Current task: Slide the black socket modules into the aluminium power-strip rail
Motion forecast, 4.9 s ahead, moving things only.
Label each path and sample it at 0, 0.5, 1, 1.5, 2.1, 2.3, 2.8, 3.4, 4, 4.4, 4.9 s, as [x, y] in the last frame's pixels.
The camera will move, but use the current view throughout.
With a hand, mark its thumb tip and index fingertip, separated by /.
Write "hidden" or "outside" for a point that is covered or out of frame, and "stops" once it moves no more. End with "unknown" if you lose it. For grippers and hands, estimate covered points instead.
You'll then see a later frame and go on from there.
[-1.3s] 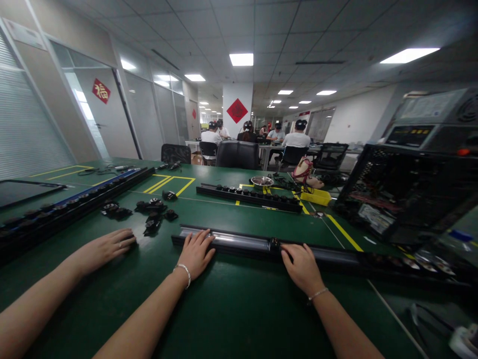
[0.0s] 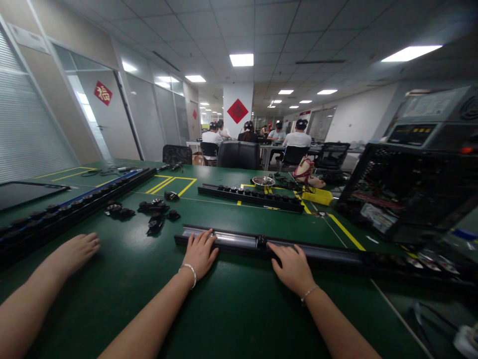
black socket module: [261, 241] [260, 241] [260, 242] [253, 240] [249, 239] [248, 239] [245, 238] [242, 236] [235, 235] [229, 234] [220, 233]
left hand: [216, 248]/[217, 239] [235, 251]/[233, 236] [253, 258]/[253, 244] [258, 264]/[261, 241] [254, 262]/[257, 239] [254, 262]/[257, 240] [251, 261]/[253, 239] [254, 252]/[250, 237] [244, 244]/[243, 235] [237, 241]/[237, 234] [225, 237]/[227, 234]
right hand: [274, 259]/[268, 244] [275, 259]/[266, 243] [270, 257]/[264, 245] [265, 259]/[258, 246] [260, 260]/[255, 245] [264, 257]/[259, 244] [264, 255]/[267, 247] [265, 254]/[268, 252] stops

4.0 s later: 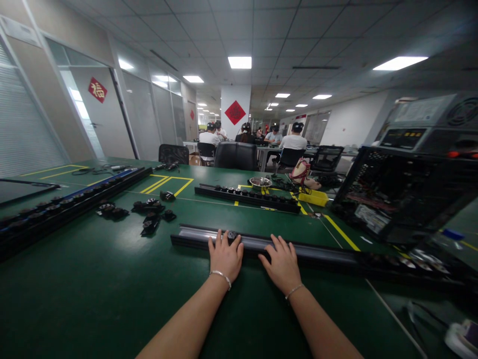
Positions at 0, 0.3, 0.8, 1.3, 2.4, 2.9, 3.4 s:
black socket module: [232, 235] [226, 234] [217, 233] [213, 233] [208, 231] [199, 230] [195, 229]
left hand: [241, 245]/[239, 236] [234, 241]/[233, 235] [222, 238]/[224, 235] [216, 238]/[219, 234] [215, 236]/[216, 231] [206, 233]/[208, 229] [201, 231]/[203, 229]

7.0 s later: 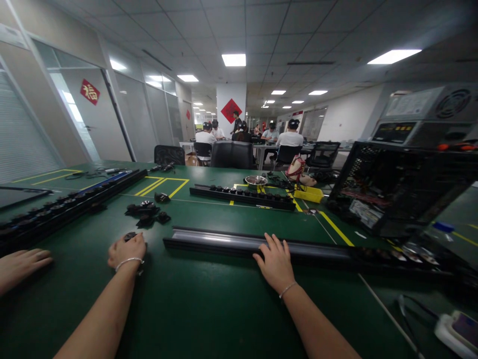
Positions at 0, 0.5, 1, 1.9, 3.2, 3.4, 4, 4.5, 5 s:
black socket module: [131, 237] [127, 241] [122, 245] stops
black socket module: hidden hidden hidden [363, 254] [353, 252] [351, 252] [345, 251] [339, 249] [333, 249]
left hand: [140, 231]/[133, 236] [146, 234]/[141, 231] [225, 238]/[225, 230] [226, 243]/[227, 234] stops
right hand: [256, 254]/[259, 252] [257, 253]/[259, 251] [340, 246]/[352, 238] [355, 251]/[367, 243] [344, 248]/[354, 246] [342, 248]/[353, 246] [335, 248]/[346, 244] [330, 247]/[339, 243] [324, 246]/[332, 242]

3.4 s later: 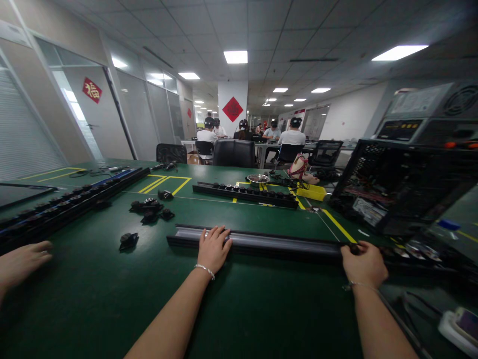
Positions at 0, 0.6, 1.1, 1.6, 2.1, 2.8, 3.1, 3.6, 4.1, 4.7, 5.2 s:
black socket module: [355, 249] [348, 248] [343, 246] [336, 246] [329, 245] [320, 244] [317, 243] [312, 243] [305, 243] [300, 242] [294, 242]
right hand: [346, 246]/[357, 243] [338, 245]/[349, 241] [333, 244]/[343, 240] [328, 243]/[335, 239] [322, 243]/[330, 240] [312, 242]/[320, 237] [311, 242]/[319, 239] [305, 241]/[314, 239] [298, 241]/[306, 239] [292, 241]/[300, 238] [287, 241]/[295, 238]

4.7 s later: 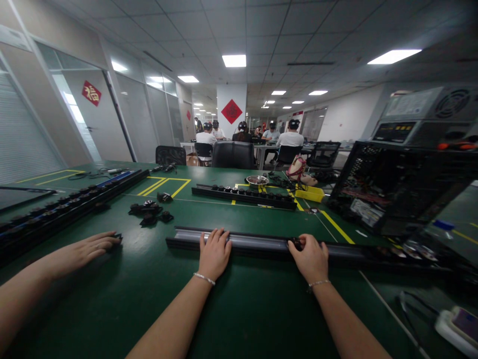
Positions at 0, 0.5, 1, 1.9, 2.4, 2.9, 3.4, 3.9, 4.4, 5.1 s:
black socket module: [298, 243] [292, 243] [283, 242] [275, 241] [261, 242] [251, 240] [244, 238] [243, 238] [237, 237] [223, 235]
right hand: [290, 242]/[298, 240] [285, 242]/[293, 240] [280, 243]/[286, 240] [274, 245]/[278, 242] [266, 250]/[266, 244] [259, 254]/[257, 244] [255, 258]/[250, 244] [261, 254]/[259, 244] [263, 254]/[266, 250] [265, 251]/[266, 250]

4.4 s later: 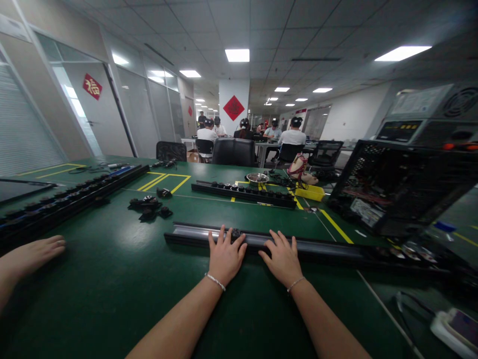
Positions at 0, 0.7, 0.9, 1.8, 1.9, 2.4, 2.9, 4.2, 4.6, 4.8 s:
black socket module: [235, 234] [221, 231] [218, 230] [207, 229] [205, 229] [199, 228] [191, 226] [158, 222] [145, 226] [139, 228]
left hand: [246, 245]/[245, 235] [229, 237]/[229, 232] [225, 236]/[226, 232] [212, 233]/[214, 229] [211, 233]/[213, 229] [204, 230]/[206, 227] [194, 227]/[196, 226] [164, 221]/[166, 222] unknown

